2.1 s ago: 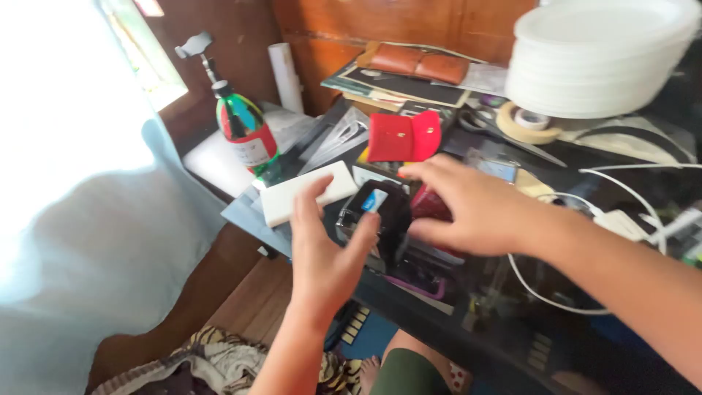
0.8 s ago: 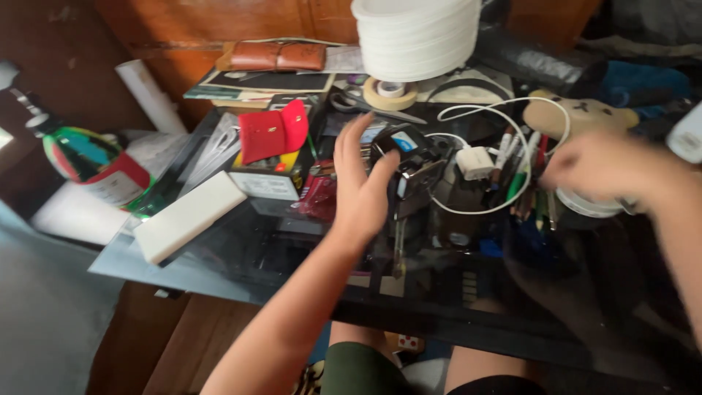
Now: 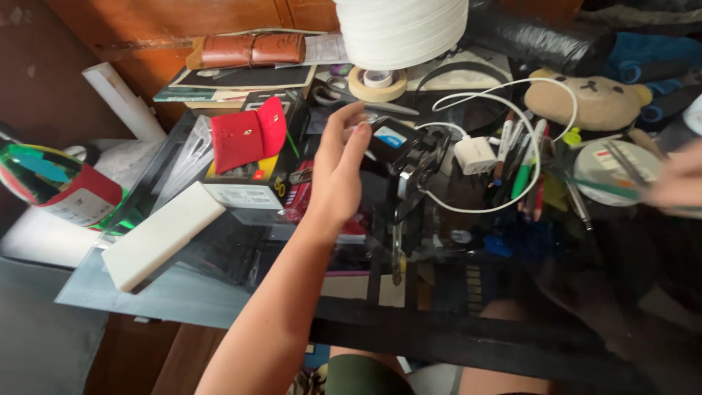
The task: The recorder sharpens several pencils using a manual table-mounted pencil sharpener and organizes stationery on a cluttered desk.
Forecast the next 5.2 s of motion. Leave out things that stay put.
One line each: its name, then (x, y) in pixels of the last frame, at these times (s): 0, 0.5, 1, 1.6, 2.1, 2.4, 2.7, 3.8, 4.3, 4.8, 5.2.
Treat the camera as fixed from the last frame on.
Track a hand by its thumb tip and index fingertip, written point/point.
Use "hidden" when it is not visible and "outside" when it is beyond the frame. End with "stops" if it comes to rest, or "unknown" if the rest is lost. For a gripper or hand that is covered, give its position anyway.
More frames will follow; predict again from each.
green colored pencil: (614, 191) (575, 172) (518, 223) (515, 221) (523, 245) (504, 202) (481, 195) (465, 183) (465, 173) (484, 166) (482, 148)
left hand: (365, 130)/(361, 106) (396, 141)/(370, 110) (395, 139)/(370, 115) (428, 140)/(436, 123) (426, 157)/(431, 130) (427, 151)/(426, 130) (429, 155)/(430, 136) (396, 113)/(409, 124) (394, 117)/(401, 124) (385, 109)/(398, 117) (367, 163)/(365, 152)
right hand: (580, 196)/(592, 204) (511, 182)/(506, 186) (475, 200)/(463, 187) (471, 208)/(463, 186) (531, 237)/(478, 212) (503, 210)/(477, 197) (477, 206)/(455, 181) (476, 192)/(489, 217) (476, 184)/(487, 177) (467, 195)/(481, 175) (490, 157)/(491, 139)

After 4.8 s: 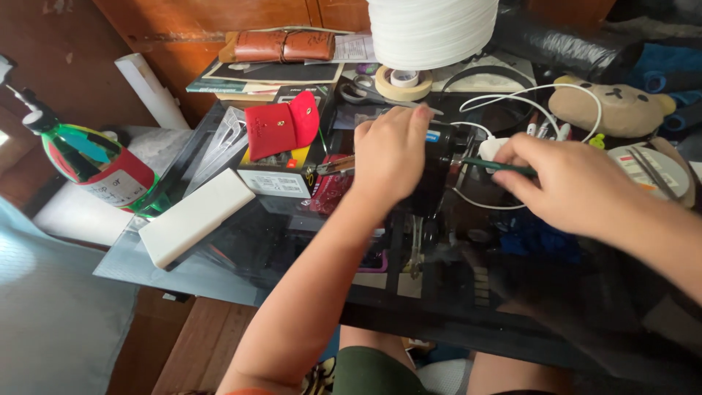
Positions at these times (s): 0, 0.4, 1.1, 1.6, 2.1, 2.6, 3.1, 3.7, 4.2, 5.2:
black hand-crank pencil sharpener: (437, 165) (439, 164) (424, 164) (429, 158) (426, 166) (420, 168) (413, 152) stops
green colored pencil: (507, 167) (505, 150) (531, 147) (560, 143) stops
left hand: (416, 109)/(425, 118) (395, 158)/(392, 149) (386, 120)/(384, 148) (376, 114)/(377, 116) (372, 175)/(363, 186) (370, 184)/(366, 201) (365, 90)/(366, 110) (362, 130)/(363, 133) (370, 182)/(364, 189) (366, 96)/(364, 120)
right hand: (488, 195)/(501, 178) (512, 159)/(513, 143) (430, 177)/(417, 116) (433, 172)/(422, 114) (433, 175)/(416, 116) (429, 183)/(410, 120) (432, 196)/(419, 121) (428, 196)/(413, 116) (427, 194)/(414, 116) (426, 196)/(417, 122)

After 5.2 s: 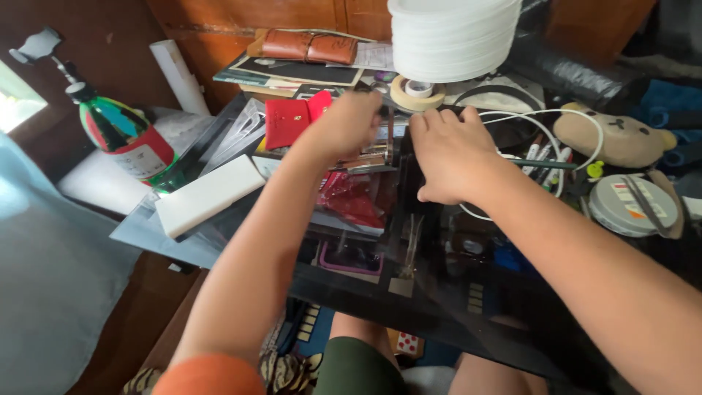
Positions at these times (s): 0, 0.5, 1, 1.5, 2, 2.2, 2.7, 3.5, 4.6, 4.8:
black hand-crank pencil sharpener: (411, 159) (406, 165) (405, 166) (409, 163) (437, 159) (438, 167) (436, 171) (442, 164) (413, 165) (412, 162)
green colored pencil: (535, 163) (535, 163) (535, 163) (524, 153) (514, 144) (516, 152) (525, 174) (571, 191) (610, 185) (608, 189)
left hand: (379, 103)/(374, 125) (380, 124)/(376, 133) (374, 170)/(371, 190) (365, 203)/(360, 210) (467, 158)/(434, 86) (477, 164)/(458, 121) (467, 159)/(462, 141) (470, 154)/(466, 136) (430, 180)/(417, 130) (426, 185)/(418, 130)
right hand: (424, 200)/(422, 132) (421, 201)/(416, 133) (422, 200)/(410, 131) (423, 199)/(414, 130) (516, 158)/(514, 138) (523, 157)/(522, 151) (564, 188)/(555, 188) (613, 205)/(601, 195) (577, 216)/(595, 198) (563, 227)/(589, 207)

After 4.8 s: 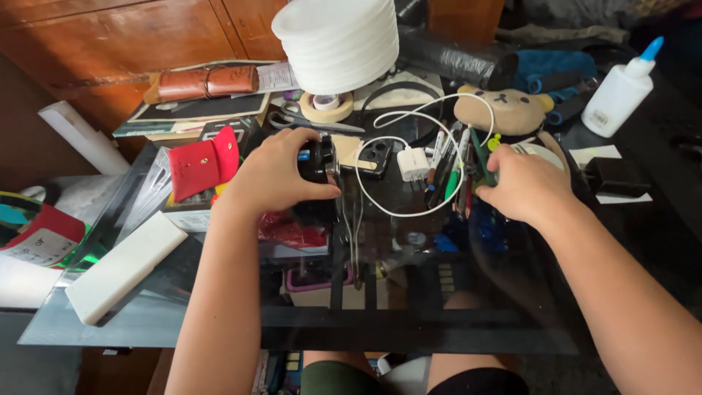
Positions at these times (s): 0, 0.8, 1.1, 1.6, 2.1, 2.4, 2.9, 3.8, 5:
black hand-crank pencil sharpener: (314, 176) (306, 181) (306, 181) (306, 181) (316, 183) (316, 183) (308, 183) (281, 181) (284, 184)
red colored pencil: (471, 187) hidden hidden (405, 135) (395, 165) (385, 158) (375, 153) (362, 140) (362, 140)
left hand: (337, 193)/(318, 139) (458, 154)/(459, 138) (494, 186)/(489, 150) (340, 125)/(308, 99) (334, 158)/(328, 140) (335, 158)/(326, 139) (329, 159)/(312, 125) (252, 142)/(261, 149) (273, 229)/(274, 231)
right hand: (480, 194)/(497, 169) (476, 191)/(500, 183) (486, 149)/(506, 143) (440, 150)/(434, 154) (420, 169)/(417, 170) (392, 162)/(390, 156) (381, 164)/(377, 149) (280, 180)/(268, 147) (303, 193)/(284, 150)

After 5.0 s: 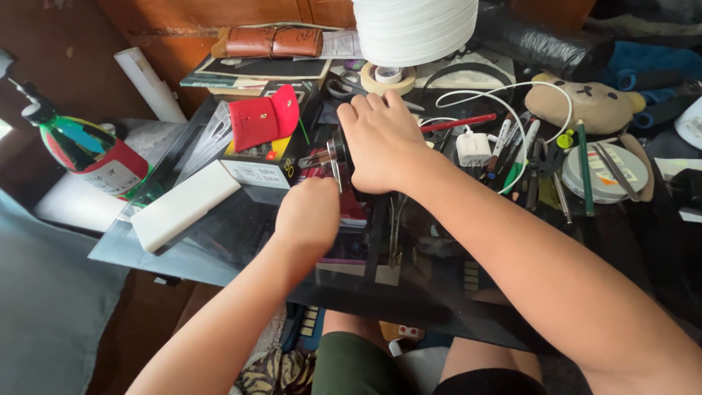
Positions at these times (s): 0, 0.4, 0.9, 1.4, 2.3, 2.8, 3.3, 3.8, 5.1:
black hand-crank pencil sharpener: (351, 156) (349, 152) (351, 154) (344, 154) (341, 147) (340, 155) (344, 152) (346, 140) (363, 157)
red colored pencil: (454, 124) (454, 124) (454, 124) (454, 124) (454, 124) (454, 124) (454, 124) (454, 124) (427, 139)
left hand: (326, 200)/(326, 202) (318, 160)/(317, 148) (334, 184)/(326, 185) (330, 169)/(321, 164) (309, 122)/(312, 120) (330, 176)/(323, 175) (319, 175)/(316, 176) (304, 104)/(309, 95) (357, 165)/(381, 100)
right hand: (365, 168)/(355, 122) (367, 163)/(352, 118) (366, 166)/(354, 118) (365, 163)/(348, 118) (365, 161)/(347, 116) (367, 161)/(347, 119) (367, 160)/(347, 120) (368, 152)/(345, 102) (429, 149)/(440, 142)

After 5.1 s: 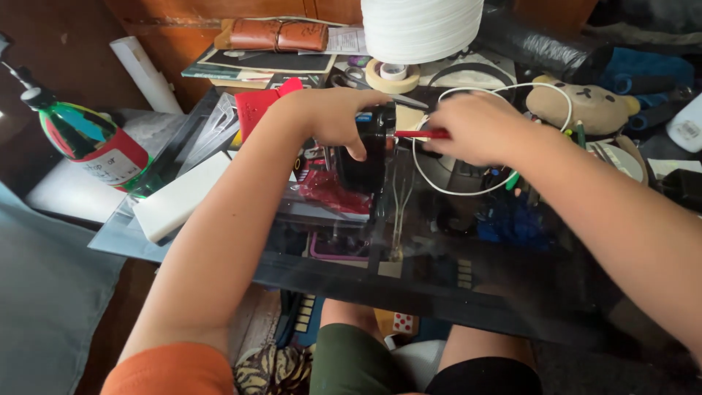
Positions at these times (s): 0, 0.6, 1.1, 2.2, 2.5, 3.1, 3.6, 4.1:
black hand-crank pencil sharpener: (364, 151) (361, 153) (362, 149) (377, 139) stops
red colored pencil: (428, 134) (432, 145) (474, 145) (566, 199) (566, 192) stops
black pencil: hidden hidden hidden hidden hidden (566, 116) (441, 149) (427, 141)
left hand: (358, 159)/(383, 97) (384, 136)/(395, 109) (382, 126)/(388, 104) (397, 114)/(391, 109) (397, 115)/(391, 109) (401, 116)/(393, 110) stops
right hand: (429, 147)/(439, 140) (429, 155)/(436, 156) (490, 154)/(486, 156) (576, 191)/(567, 192) (521, 197)/(512, 191) (596, 87)/(592, 83) (457, 162)/(444, 153) (425, 156)/(428, 156)

